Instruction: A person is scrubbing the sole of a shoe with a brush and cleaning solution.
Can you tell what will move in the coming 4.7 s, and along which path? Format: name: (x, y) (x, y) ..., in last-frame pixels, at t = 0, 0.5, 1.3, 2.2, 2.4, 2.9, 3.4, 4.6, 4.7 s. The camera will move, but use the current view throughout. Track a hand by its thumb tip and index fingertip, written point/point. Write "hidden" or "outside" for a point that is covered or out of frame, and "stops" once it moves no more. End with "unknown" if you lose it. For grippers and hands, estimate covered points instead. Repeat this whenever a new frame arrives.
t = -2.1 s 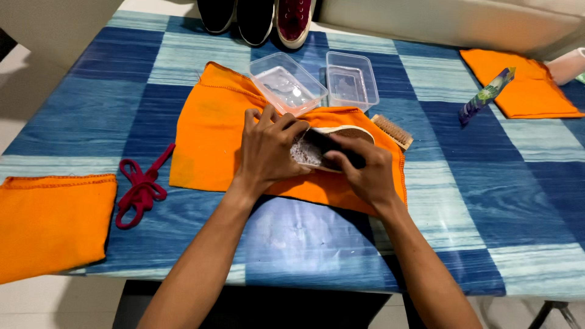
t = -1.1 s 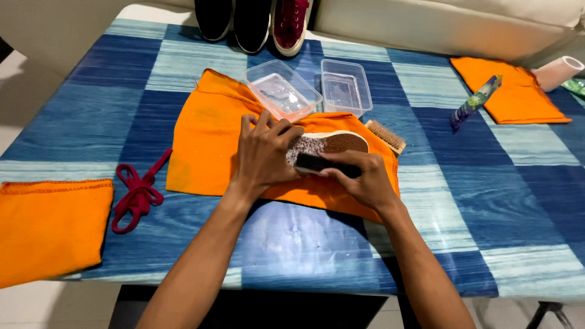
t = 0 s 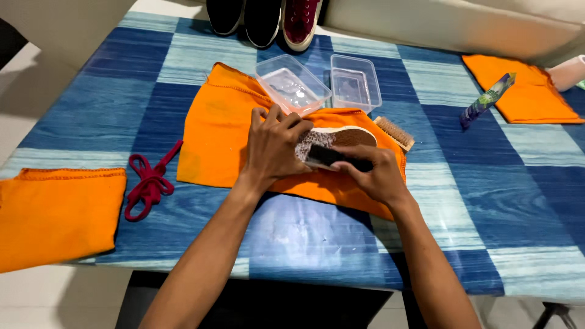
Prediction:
black scrubbing brush: (337, 159) (345, 145) (350, 147) (352, 149) (354, 145) (355, 146) (357, 143) (353, 143) (356, 137)
right hand: (331, 166)/(332, 148) (341, 150)/(342, 133) (347, 149)/(351, 132) (345, 155)/(348, 139) (353, 151)/(356, 137) (352, 154)/(356, 138) (351, 149)/(355, 133) (345, 149)/(350, 130) (350, 144)/(356, 126)

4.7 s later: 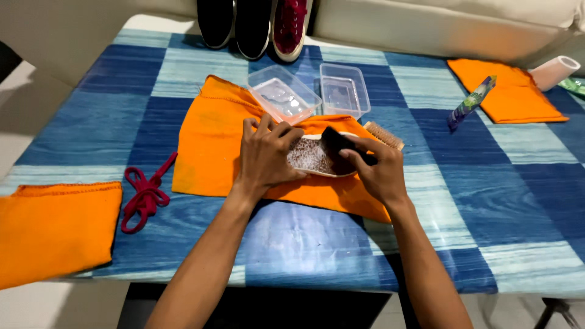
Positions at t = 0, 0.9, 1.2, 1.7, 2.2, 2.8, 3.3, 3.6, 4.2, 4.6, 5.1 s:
black scrubbing brush: (346, 144) (335, 154) (331, 159) (338, 148) (339, 147) (334, 153) (332, 156) (332, 155) (332, 150) (328, 159) (331, 152)
right hand: (340, 151)/(346, 134) (324, 162)/(328, 145) (325, 163)/(332, 135) (334, 156)/(344, 146) (334, 155)/(340, 143) (329, 160)/(336, 150) (329, 162)/(334, 151) (328, 160)/(333, 148) (328, 158)/(333, 145) (321, 163)/(324, 149) (326, 157)/(331, 144)

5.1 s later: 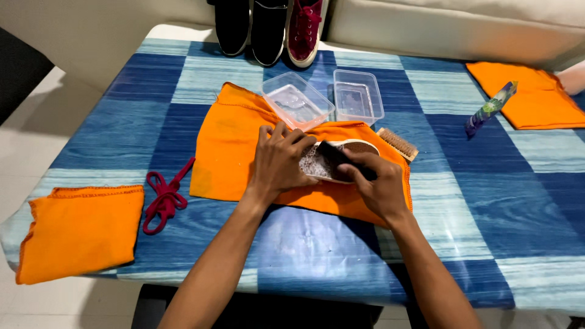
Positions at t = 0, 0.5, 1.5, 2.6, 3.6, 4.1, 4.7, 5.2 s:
black scrubbing brush: (344, 160) (349, 159) (355, 161) (356, 172) (361, 166) (357, 166) (356, 175) (355, 172)
right hand: (338, 165)/(343, 152) (344, 166)/(346, 149) (352, 165)/(354, 151) (357, 175)/(354, 162) (364, 166)/(359, 155) (364, 165)/(356, 154) (358, 176)/(351, 164) (361, 173)/(352, 161)

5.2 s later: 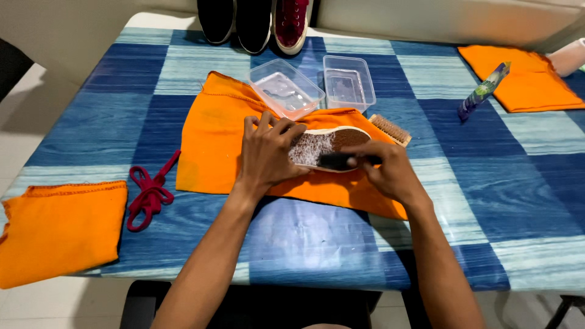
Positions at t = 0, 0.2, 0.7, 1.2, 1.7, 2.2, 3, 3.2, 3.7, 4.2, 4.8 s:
black scrubbing brush: (346, 160) (347, 152) (345, 153) (344, 162) (341, 165) (349, 147) (353, 140) (354, 138) (355, 142) (355, 148) (355, 138)
right hand: (353, 160)/(343, 148) (354, 153)/(345, 141) (350, 155)/(342, 143) (348, 161)/(340, 149) (344, 163)/(336, 155) (349, 150)/(346, 138) (356, 147)/(353, 129) (356, 146)/(355, 130) (356, 149)/(354, 133) (359, 156)/(352, 142) (356, 144)/(354, 129)

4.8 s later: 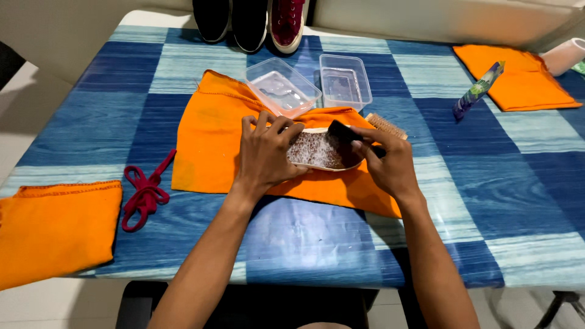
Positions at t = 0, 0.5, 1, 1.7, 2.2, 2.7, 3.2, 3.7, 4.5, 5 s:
black scrubbing brush: (352, 136) (355, 142) (352, 151) (350, 162) (352, 157) (358, 149) (360, 146) (353, 140) (332, 148) (322, 155)
right hand: (354, 143)/(352, 128) (354, 148)/(351, 132) (354, 157)/(348, 143) (351, 164)/(347, 151) (356, 166)/(350, 153) (362, 155)/(356, 144) (363, 155)/(359, 141) (353, 145)/(352, 133) (332, 153)/(331, 137) (321, 158)/(318, 145)

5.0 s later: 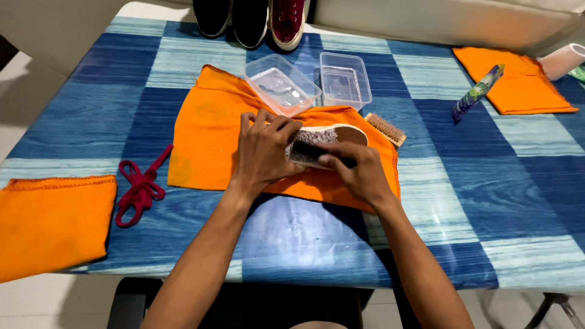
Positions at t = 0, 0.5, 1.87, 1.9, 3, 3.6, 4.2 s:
black scrubbing brush: (321, 154) (353, 126) (330, 149) (333, 149) (348, 108) (288, 90) (283, 81)
sneaker with brown sole: (305, 146) (306, 148) (285, 146) (286, 146) (285, 145) (288, 149) (287, 149)
left hand: (312, 164)/(300, 128) (305, 169)/(306, 129) (288, 168)/(299, 130) (288, 169)/(299, 130) (286, 165)/(298, 126) (287, 173)/(299, 134) (285, 170)/(300, 133)
right hand: (320, 156)/(317, 143) (356, 132)/(358, 119) (325, 159)/(324, 142) (329, 155)/(328, 138) (345, 116)/(347, 100) (292, 93)/(292, 91) (286, 80)/(284, 82)

